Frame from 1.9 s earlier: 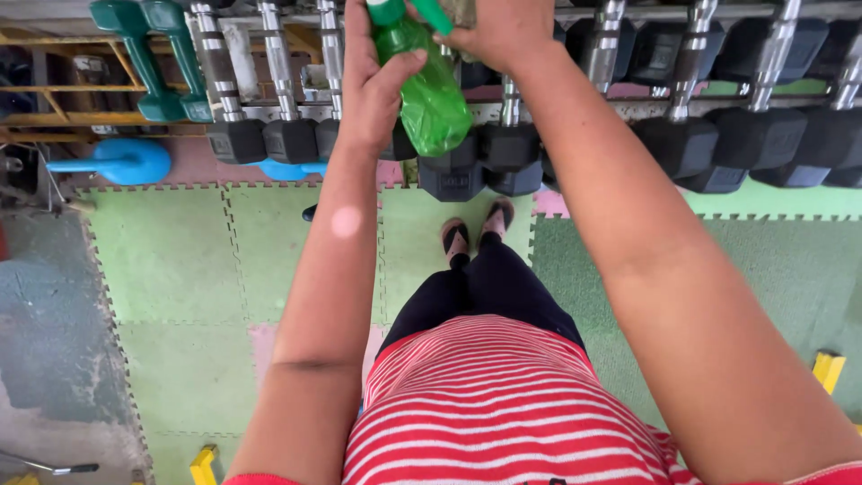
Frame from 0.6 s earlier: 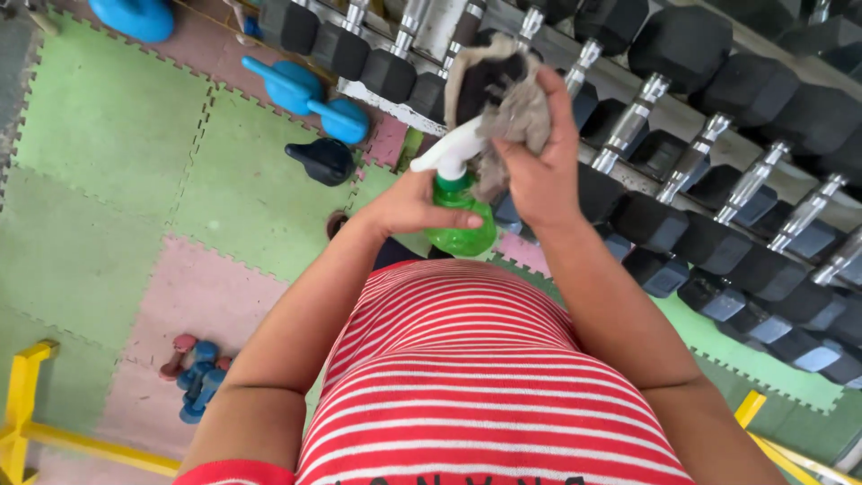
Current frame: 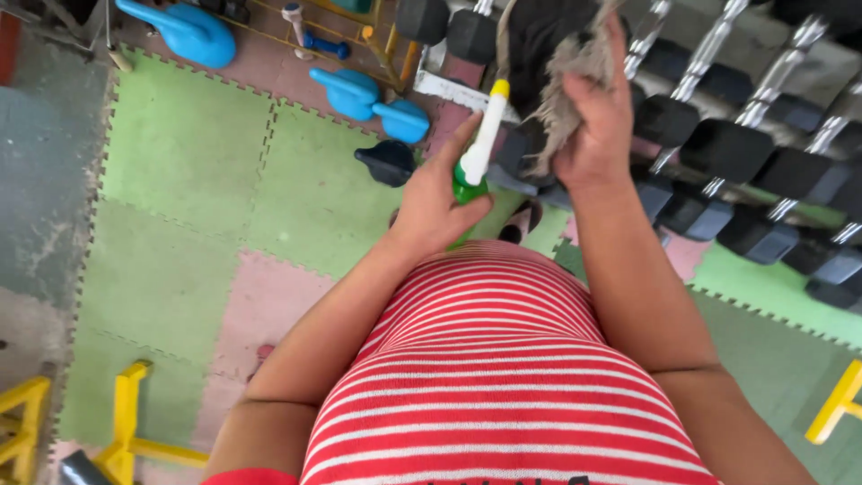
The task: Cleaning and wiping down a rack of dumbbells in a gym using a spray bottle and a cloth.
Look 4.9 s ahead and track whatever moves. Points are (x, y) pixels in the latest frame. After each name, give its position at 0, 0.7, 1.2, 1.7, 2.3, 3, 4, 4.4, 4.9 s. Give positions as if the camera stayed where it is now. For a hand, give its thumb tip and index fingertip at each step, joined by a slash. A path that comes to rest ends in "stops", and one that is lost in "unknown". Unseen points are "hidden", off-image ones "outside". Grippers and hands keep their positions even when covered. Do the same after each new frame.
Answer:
green spray bottle with white and yellow nozzle: (473, 172) (424, 188) (431, 179) (410, 118) (373, 117) (405, 105) (352, 131) (366, 126) (399, 150)
grey-beige cleaning cloth: (555, 74) (499, 117) (445, 83) (524, 22) (414, 50) hidden (464, 148) (444, 142) (482, 152)
left hand: (490, 202)/(479, 116) (444, 229)/(444, 140) (450, 191)/(437, 136) (433, 133)/(415, 64) (409, 119)/(373, 62) (425, 130)/(421, 51) (353, 153)/(392, 89) (375, 153)/(399, 82) (411, 168)/(411, 95)
right hand: (567, 84)/(596, 8) (573, 80)/(530, 57) (450, 85)/(464, 52) outside (413, 66)/(404, 38) (418, 103)/(418, 76) (484, 159)/(479, 124) (479, 145)/(462, 116) (489, 160)/(511, 127)

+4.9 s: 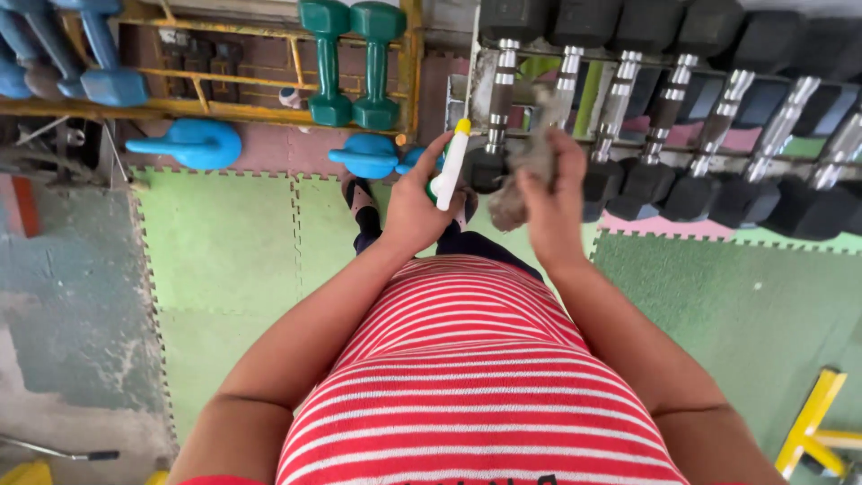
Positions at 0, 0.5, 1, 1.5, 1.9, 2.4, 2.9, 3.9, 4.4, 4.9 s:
green spray bottle with white and yellow nozzle: (446, 183) (445, 199) (442, 185) (454, 175) (466, 173) (466, 165) (462, 153) (454, 173) (437, 161) (425, 142)
grey-beige cleaning cloth: (528, 164) (493, 73) (483, 66) outside outside outside outside outside (511, 16) (503, 63)
left hand: (460, 197)/(446, 129) (460, 208)/(447, 142) (450, 189)/(447, 129) (463, 183)/(463, 116) (468, 186)/(474, 119) (472, 174)/(470, 108) (471, 162)/(462, 96) (464, 187)/(467, 121) (446, 180)/(455, 113) (430, 168)/(448, 95)
right hand: (538, 170)/(552, 133) (489, 110)/(510, 56) (475, 84)/(506, 47) (468, 26)/outside outside (454, 18)/outside outside outside (503, 69)/outside (497, 117)/(525, 50)

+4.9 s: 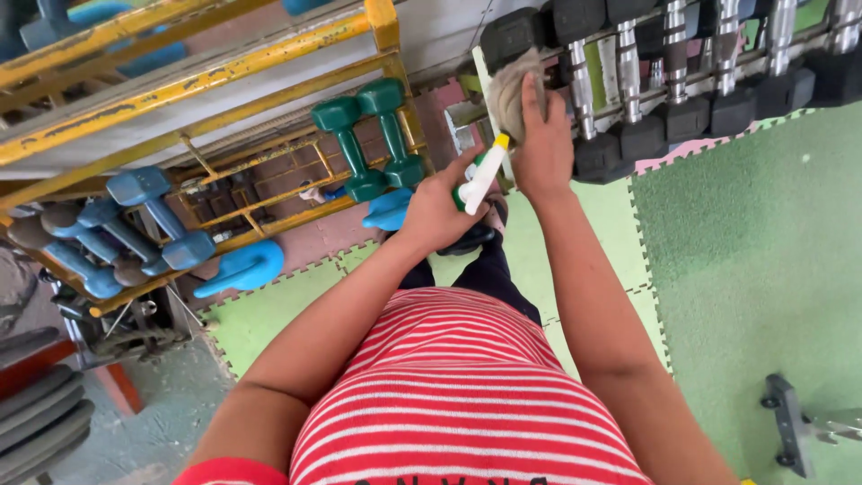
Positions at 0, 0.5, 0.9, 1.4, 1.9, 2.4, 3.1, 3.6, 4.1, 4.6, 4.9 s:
green spray bottle with white and yellow nozzle: (474, 190) (468, 215) (469, 228) (461, 210) (457, 200) (489, 197) (492, 202) (493, 204) (487, 211) (464, 225) (475, 202)
grey-beige cleaning cloth: (513, 93) (524, 198) (528, 208) (533, 169) (474, 86) (452, 14) (480, 48) (495, 127) (513, 141) (509, 108) (490, 72)
left hand: (486, 210)/(479, 144) (476, 233)/(479, 172) (478, 241)/(478, 179) (474, 229)/(468, 165) (481, 207)/(457, 154) (517, 204)/(493, 148) (516, 209)/(491, 155) (517, 217)/(493, 164) (506, 225)/(485, 166) (484, 238)/(464, 182) (497, 214)/(471, 161)
right hand: (525, 138)/(530, 75) (505, 232)/(534, 192) (543, 197)/(522, 174) (529, 187)/(560, 147) (493, 129)/(476, 71) (451, 28)/outside (490, 85)/(464, 50) (521, 166)/(493, 134) (533, 130)/(512, 120) (529, 97)/(510, 84) (492, 80)/(505, 44)

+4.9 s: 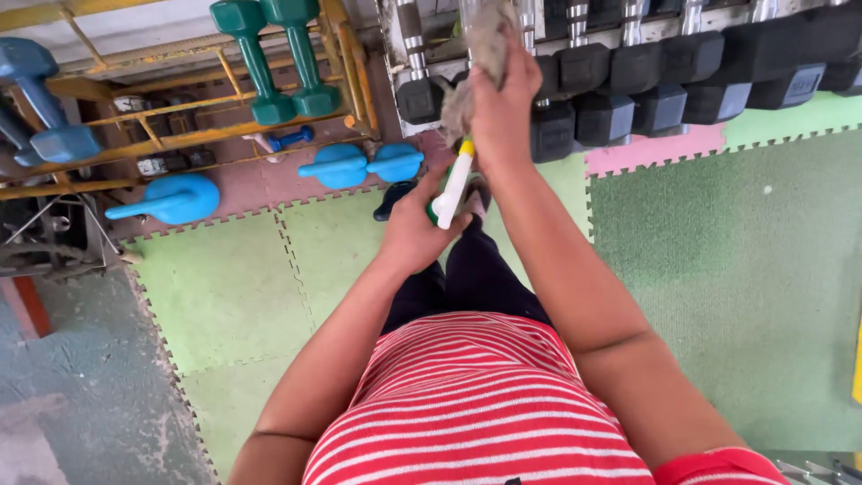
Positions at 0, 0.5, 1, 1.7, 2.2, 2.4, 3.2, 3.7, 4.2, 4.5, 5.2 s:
green spray bottle with white and yellow nozzle: (447, 205) (502, 177) (547, 154) (542, 164) (542, 167) (536, 178) (511, 199) (517, 199) (523, 183) (532, 177) (577, 127)
grey-beige cleaning cloth: (481, 65) (485, 5) outside outside (508, 44) (511, 78) (522, 153) (561, 118) (568, 30) (535, 17) outside
left hand: (469, 221)/(449, 159) (524, 189)/(499, 128) (577, 155)/(530, 101) (573, 161)/(523, 119) (573, 165)/(528, 120) (570, 178)/(527, 127) (534, 212)/(513, 151) (535, 216)/(520, 151) (543, 201)/(525, 134) (551, 194)/(533, 126) (605, 135)/(563, 76)
right hand: (482, 74)/(502, 37) (491, 26)/outside outside (518, 16)/outside (533, 77)/(527, 5) (526, 117)/(518, 56) (525, 145)/(505, 141) (584, 111)/(566, 94) (562, 79)/(582, 23) (549, 51)/(544, 0) outside

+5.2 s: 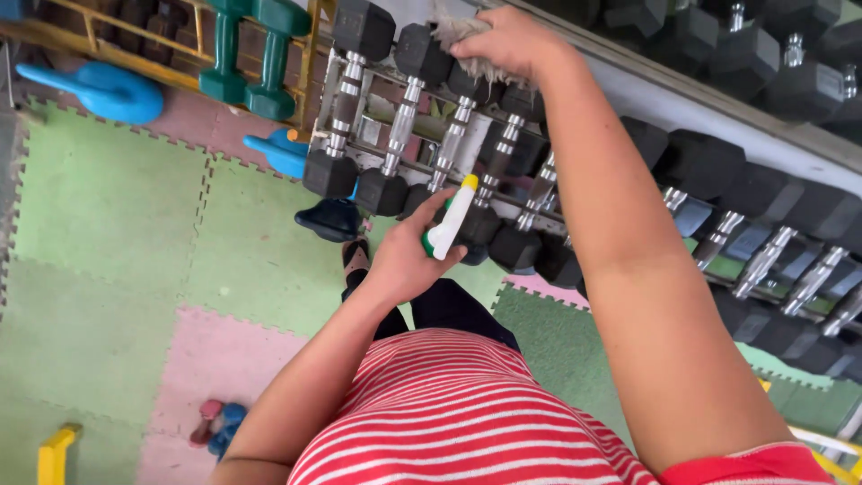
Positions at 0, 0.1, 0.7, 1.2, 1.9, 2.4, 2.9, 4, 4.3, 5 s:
green spray bottle with white and yellow nozzle: (443, 236) (451, 236) (473, 231) (461, 234) (455, 246) (434, 249) (434, 257) (437, 252) (441, 250) (455, 232)
grey-beige cleaning cloth: (470, 43) (471, 34) (484, 45) (486, 128) (483, 160) (471, 254) (485, 237) (498, 174) (505, 152) (533, 121)
left hand: (463, 255)/(451, 187) (472, 253)/(456, 186) (495, 251)/(478, 186) (484, 253)/(467, 191) (470, 270)/(472, 203) (445, 272)/(455, 209) (438, 282)/(455, 220) (441, 274)/(458, 214) (442, 270)/(463, 211) (460, 254)/(472, 191)
right hand: (459, 53)/(465, 40) (460, 46)/(462, 37) (493, 71)/(500, 36) (485, 169)/(489, 124) (476, 206)/(493, 166) (458, 280)/(461, 246) (499, 239)/(485, 214) (481, 216)/(509, 180) (506, 188)/(516, 150) (536, 172)/(541, 119)

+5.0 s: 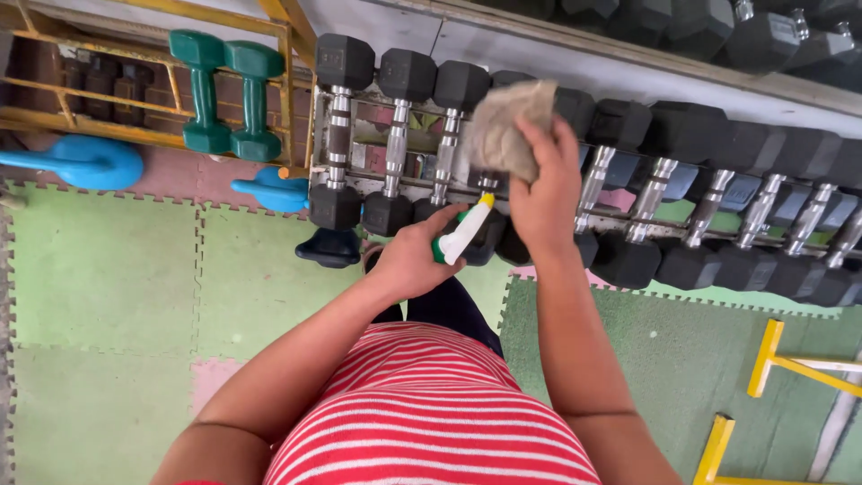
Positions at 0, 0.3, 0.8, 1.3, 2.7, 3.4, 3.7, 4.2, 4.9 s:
green spray bottle with white and yellow nozzle: (453, 245) (459, 247) (459, 242) (452, 242) (435, 258) (447, 233) (462, 236) (474, 246) (494, 258)
grey-beige cleaning cloth: (509, 127) (473, 87) (484, 72) (485, 214) (498, 233) (490, 222) (503, 220) (489, 165) (531, 133)
left hand: (461, 266)/(463, 203) (472, 264)/(469, 202) (478, 260)/(461, 198) (472, 264)/(464, 199) (437, 284)/(445, 223) (463, 253)/(449, 194) (478, 254)/(454, 198) (492, 258)/(464, 208) (499, 271)/(490, 209)
right hand: (521, 174)/(516, 124) (485, 121)/(489, 61) (500, 112)/(492, 72) (499, 255)/(467, 226) (516, 227)/(500, 206) (509, 216)/(478, 204) (523, 201)/(494, 199) (491, 222)/(492, 170) (531, 149)/(534, 129)

